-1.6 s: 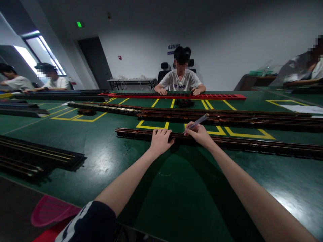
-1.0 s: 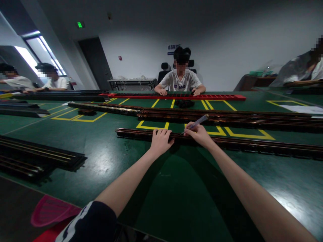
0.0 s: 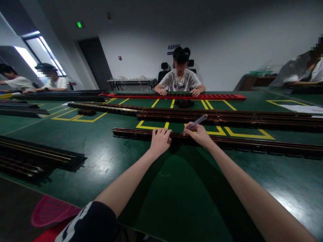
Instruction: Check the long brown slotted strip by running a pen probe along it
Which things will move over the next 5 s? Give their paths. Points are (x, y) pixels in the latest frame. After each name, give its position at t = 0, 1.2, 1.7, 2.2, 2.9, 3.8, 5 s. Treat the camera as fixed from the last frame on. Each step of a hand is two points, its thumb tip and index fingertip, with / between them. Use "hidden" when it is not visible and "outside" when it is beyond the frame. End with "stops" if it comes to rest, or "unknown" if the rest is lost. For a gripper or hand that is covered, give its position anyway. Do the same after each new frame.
gray pen probe: (195, 123) (198, 123) (197, 123) (198, 122) (198, 122) (197, 123) (203, 124)
left hand: (169, 137)/(172, 132) (165, 138)/(170, 132) (165, 138)/(170, 132) (165, 137)/(170, 132) (166, 136)/(170, 132) (161, 136)/(167, 130) (175, 139)/(174, 132)
right hand: (184, 130)/(185, 131) (186, 130)/(188, 131) (185, 130)/(187, 132) (186, 130)/(187, 131) (186, 129)/(188, 131) (185, 130)/(187, 131) (190, 130)/(192, 131)

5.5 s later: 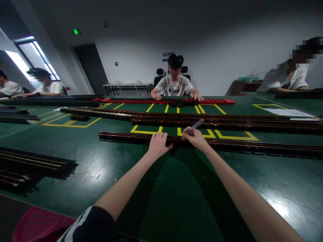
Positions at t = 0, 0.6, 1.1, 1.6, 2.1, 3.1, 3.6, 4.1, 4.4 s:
gray pen probe: (193, 128) (193, 128) (193, 127) (194, 128) (194, 129) (198, 128) (199, 130) stops

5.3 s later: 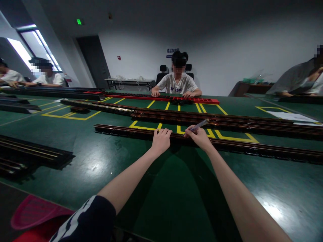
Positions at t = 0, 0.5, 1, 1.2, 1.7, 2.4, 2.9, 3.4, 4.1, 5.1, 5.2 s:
left hand: (168, 136)/(172, 133) (168, 136)/(172, 132) (167, 136)/(172, 133) (167, 136)/(172, 133) (167, 137)/(172, 133) (175, 139)/(174, 132) (178, 140)/(173, 134) (177, 138)/(174, 133) (174, 137)/(174, 132) stops
right hand: (184, 130)/(186, 132) (187, 129)/(188, 132) (188, 130)/(188, 133) (188, 130)/(188, 133) (187, 128)/(189, 132) stops

